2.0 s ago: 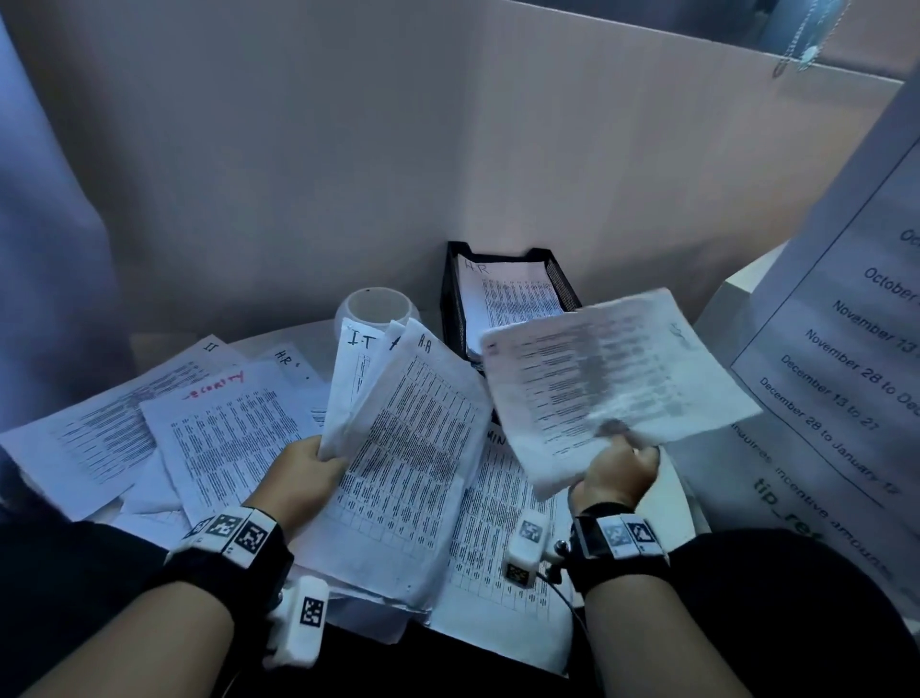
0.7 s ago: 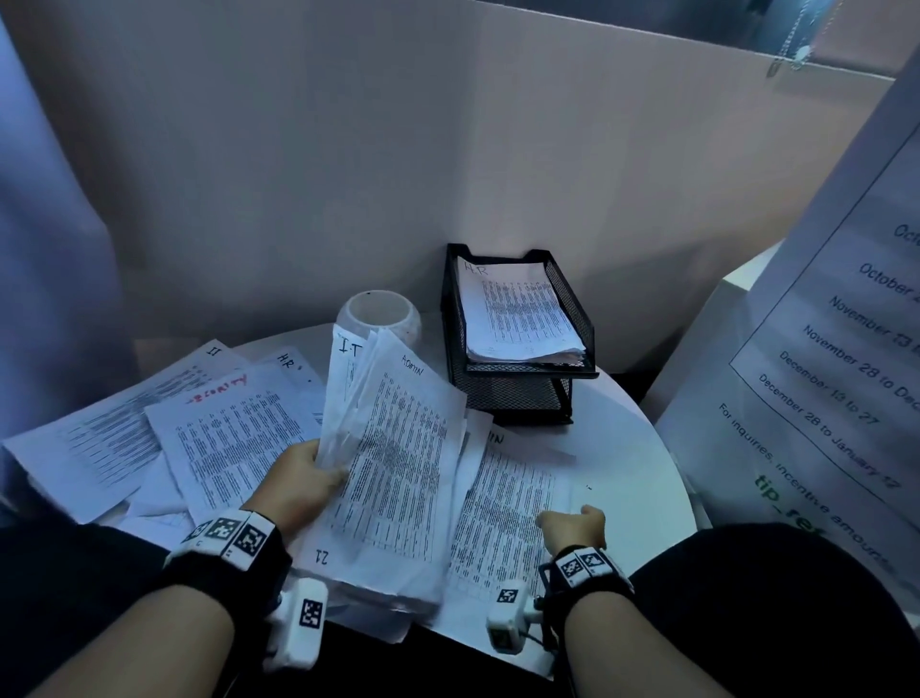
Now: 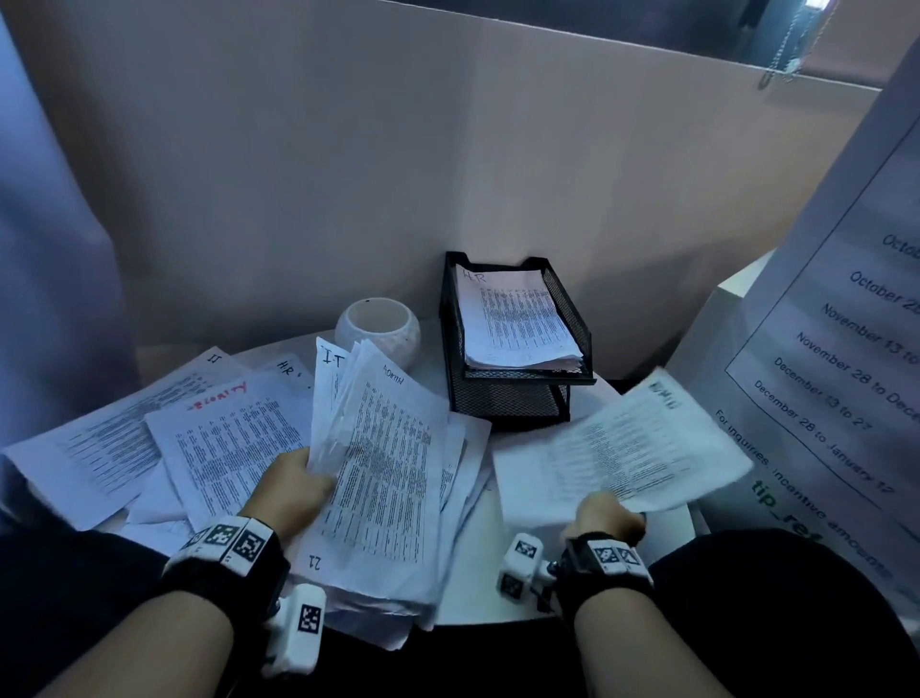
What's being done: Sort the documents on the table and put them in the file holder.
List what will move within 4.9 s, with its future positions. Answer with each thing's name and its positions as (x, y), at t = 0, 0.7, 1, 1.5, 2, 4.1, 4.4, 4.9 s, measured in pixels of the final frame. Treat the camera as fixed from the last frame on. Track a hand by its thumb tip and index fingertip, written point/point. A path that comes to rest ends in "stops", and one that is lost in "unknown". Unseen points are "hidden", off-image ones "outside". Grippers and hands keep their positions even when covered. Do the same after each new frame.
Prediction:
stack of printed papers: (371, 475) (370, 428) (377, 441) (417, 415) (399, 429) (483, 311) (491, 311) (491, 311)
printed sheet marked Admin: (381, 475) (404, 376) hidden hidden hidden hidden hidden hidden
printed sheet marked ADMIN: (618, 453) (431, 484) (435, 476) (427, 419) (401, 433) (484, 306) (494, 308) (494, 308)
left hand: (333, 473)/(340, 478) (362, 467)/(367, 454) (355, 471)/(379, 466) (370, 454)/(364, 434) (340, 444)/(353, 430) (330, 398)/(343, 403) (327, 392)/(336, 398) (329, 415)/(338, 421)
right hand: (602, 500)/(615, 498) (475, 488)/(473, 476) (468, 491)/(464, 478) (469, 425)/(476, 411) (479, 419)/(470, 404) (521, 360)/(513, 347) (493, 393)/(489, 394) (439, 487)/(459, 467)

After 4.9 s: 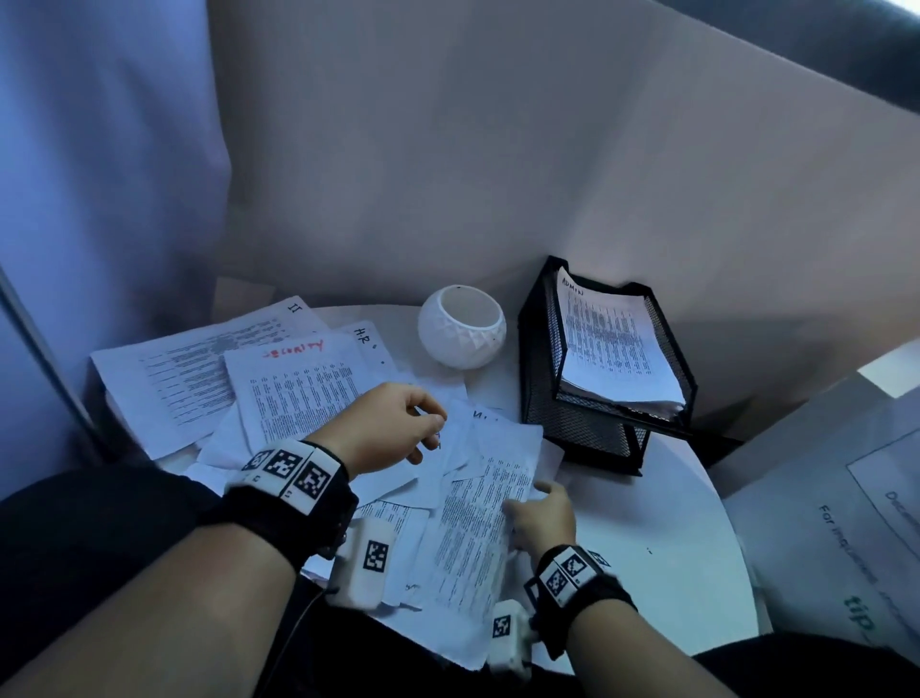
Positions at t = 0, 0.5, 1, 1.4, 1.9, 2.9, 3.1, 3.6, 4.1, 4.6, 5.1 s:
printed sheet marked Admin: (467, 533) (570, 478) (452, 449) (442, 432) (427, 422) hidden hidden hidden hidden hidden hidden
printed sheet marked ADMIN: (510, 511) (510, 511) (510, 511) (497, 532) (586, 465) (445, 445) (439, 440) (434, 424) (457, 411) hidden hidden
printed sheet marked IT: hidden hidden hidden hidden hidden (489, 530) (488, 531) (569, 453) (523, 459) (453, 439) (396, 389)
left hand: (438, 414)/(444, 423) (472, 453)/(460, 417) (398, 389)/(399, 413) (375, 393)/(377, 416) (353, 392)/(359, 408) (400, 406)/(405, 415) (395, 402)/(399, 410) (379, 393)/(379, 397) (436, 420)/(436, 426) (410, 404)/(406, 408) (355, 365)/(356, 368)
right hand: (506, 506)/(527, 489) (625, 476)/(628, 475) (546, 514)/(551, 508) (503, 535)/(519, 537) (631, 476)/(641, 488) (521, 527)/(534, 525) (503, 539)/(507, 529) (630, 458)/(636, 467) (590, 471)/(585, 467) (516, 447)/(525, 445) (474, 451)/(488, 437)

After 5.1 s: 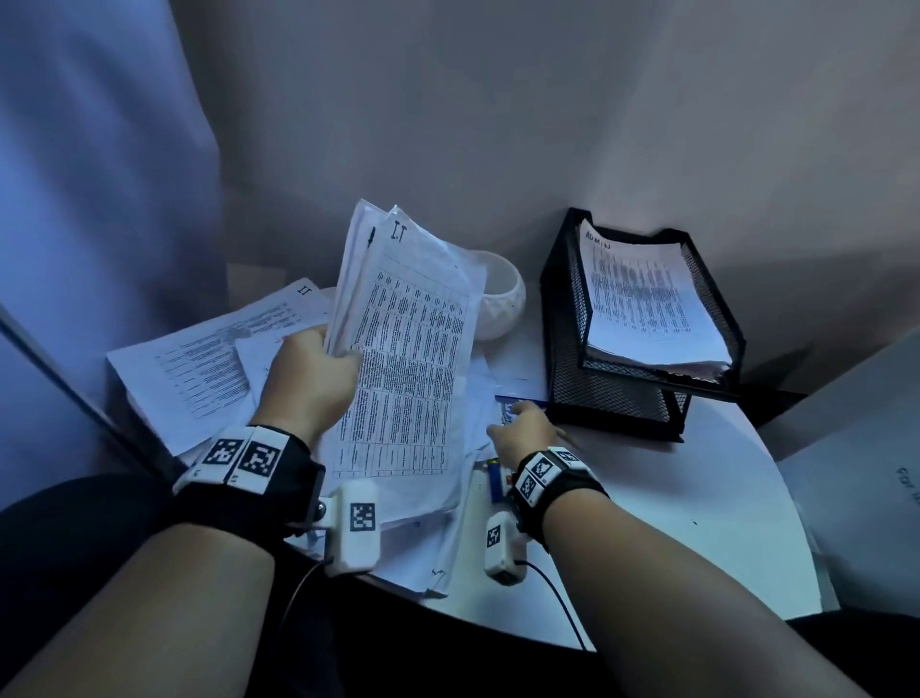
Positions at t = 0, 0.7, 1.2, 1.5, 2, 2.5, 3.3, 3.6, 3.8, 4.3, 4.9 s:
printed sheet marked IT: (402, 371) (417, 386) (455, 386) (465, 390) hidden hidden hidden hidden hidden hidden hidden
printed sheet marked H.R: (482, 403) (564, 372) (718, 350) (633, 410) (510, 473) (406, 358) (375, 346) (380, 343) (356, 342) (436, 386) hidden
printed sheet marked SECURITY in red: (262, 363) (262, 363) (262, 363) (262, 363) (262, 363) (343, 372) (474, 387) (582, 355) (632, 364) (554, 405) (550, 416)
left hand: (355, 349)/(357, 353) (372, 363)/(376, 360) (404, 365)/(400, 390) (448, 383)/(456, 387) (501, 405)/(482, 433) (350, 338)/(347, 358) (320, 329)/(325, 345) (308, 334)/(315, 333) (285, 342)/(291, 348) (423, 388)/(438, 393) (469, 433)/(464, 413)
right hand: (496, 428)/(511, 411) (643, 390)/(642, 390) outside (823, 312)/(814, 316) (635, 398)/(645, 397) (526, 418)/(531, 410) (544, 426)/(535, 426) (623, 440)/(623, 432) (665, 437)/(657, 442) (573, 489)/(573, 461) (563, 464)/(591, 435)

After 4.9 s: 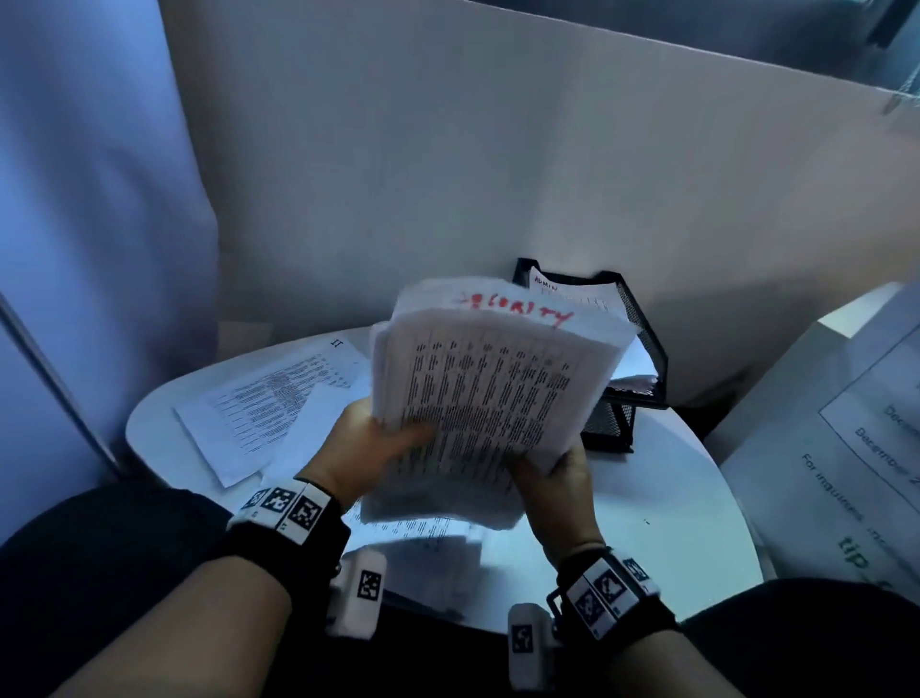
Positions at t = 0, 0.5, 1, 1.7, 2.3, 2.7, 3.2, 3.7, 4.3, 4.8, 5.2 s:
printed sheet marked SECURITY in red: (482, 403) (472, 437) (444, 431) (558, 416) (533, 382) (525, 376) stops
printed sheets marked I.T: (427, 463) (427, 463) (427, 463) (427, 463) (427, 463) (427, 463) (427, 463) (416, 462) (424, 431) (431, 431) (438, 423)
left hand: (427, 432)/(423, 416) (404, 444)/(408, 448) (395, 415)/(391, 426) (419, 421)/(424, 426) (415, 413)/(417, 420) (413, 412)/(416, 417) (407, 413)/(411, 420) (406, 410)/(408, 417) (400, 408)/(401, 405) (392, 409)/(372, 362) (385, 396)/(368, 419)
right hand: (510, 458)/(531, 431) (506, 472)/(516, 442) (486, 513)/(473, 499) (597, 510)/(594, 495) (578, 424)/(578, 425) (563, 418)/(561, 418) (468, 444)/(503, 426) (468, 442)/(484, 447) (506, 399)/(499, 398) (512, 372)/(511, 375) (563, 377)/(558, 379)

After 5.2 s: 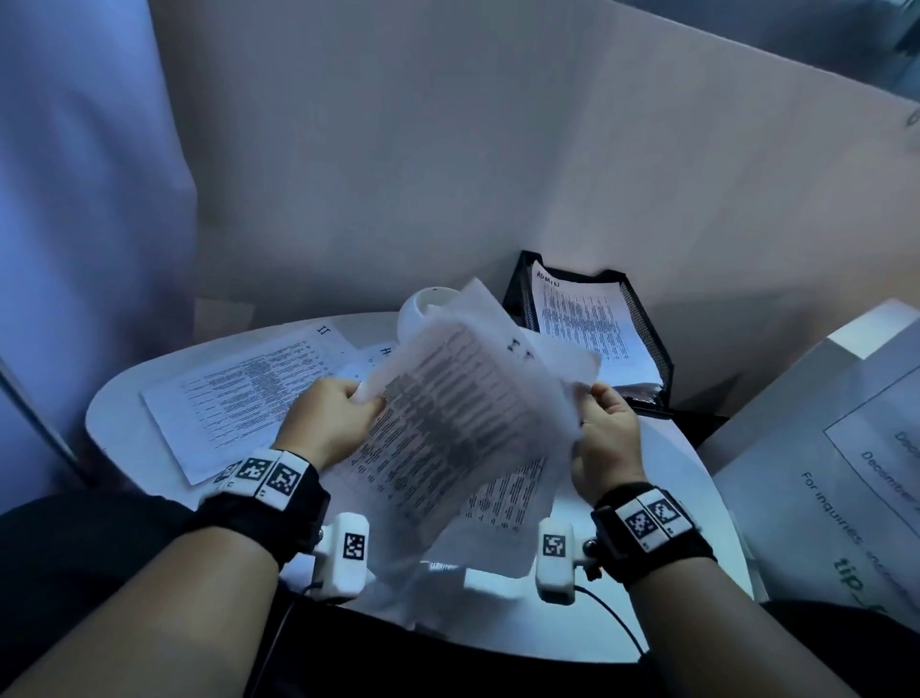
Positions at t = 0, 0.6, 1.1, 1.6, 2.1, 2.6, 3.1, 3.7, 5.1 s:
printed sheets marked I.T: (438, 432) (427, 414) (386, 394) (389, 399) (407, 400) (431, 382) (461, 319) hidden hidden
printed sheet marked ADMIN: hidden hidden (475, 458) (484, 458) (556, 387) (593, 365) (470, 468) (451, 465) (408, 411)
printed sheet marked Task List: hidden hidden (429, 503) (429, 503) (429, 503) (429, 503) hidden hidden (540, 416)
left hand: (382, 398)/(362, 423) (368, 395)/(355, 371) (339, 386)/(344, 386) (341, 386)/(325, 408) (359, 391)/(362, 398) (380, 379)/(383, 387) (413, 425)/(428, 425) (450, 427)/(434, 416) (376, 394)/(382, 395)
right hand: (574, 386)/(569, 389) (528, 410)/(524, 402) (468, 485)/(485, 472) (511, 460)/(507, 479) (626, 363)/(619, 366) (711, 273)/(724, 280) (595, 402)/(602, 400) (572, 416)/(568, 417) (591, 457)/(590, 451)

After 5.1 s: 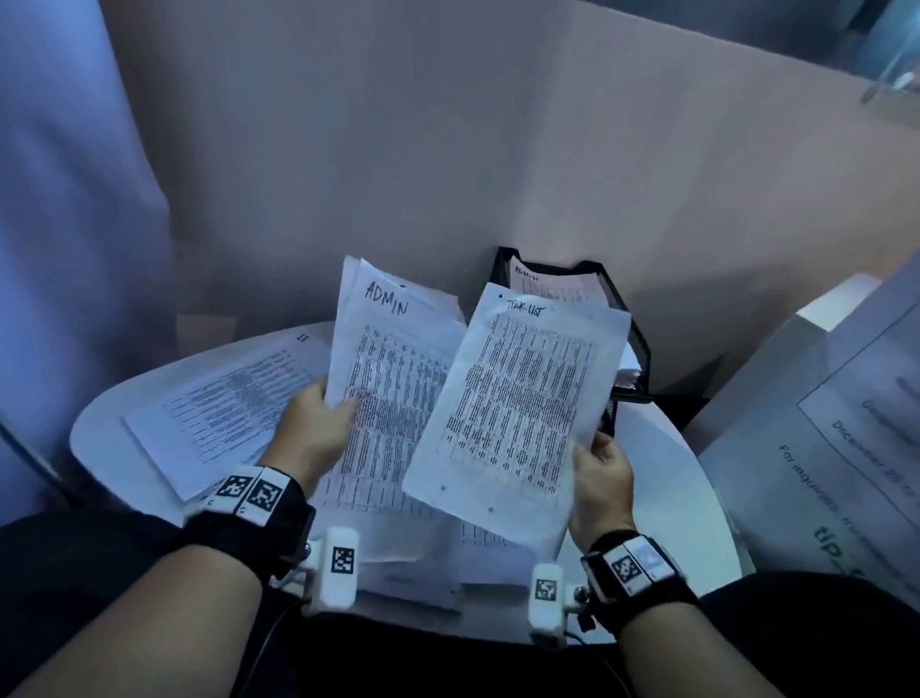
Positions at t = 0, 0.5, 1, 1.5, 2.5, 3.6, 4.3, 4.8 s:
printed sheet marked Task List: (517, 407) (430, 460) (377, 423) (371, 401) hidden hidden hidden hidden
printed sheet marked H.R: (496, 550) (486, 512) (478, 480) (520, 403) (461, 430) (496, 426) (515, 407) (528, 395)
left hand: (355, 396)/(361, 396) (391, 444)/(386, 436) (345, 415)/(342, 415) (341, 401)/(340, 408) (403, 420)/(388, 410) (394, 414)/(394, 417) stops
right hand: (573, 444)/(571, 438) (492, 474)/(487, 470) (507, 484)/(515, 476) (569, 438)/(567, 432) (499, 457)/(507, 434) (516, 514)/(513, 495) unknown

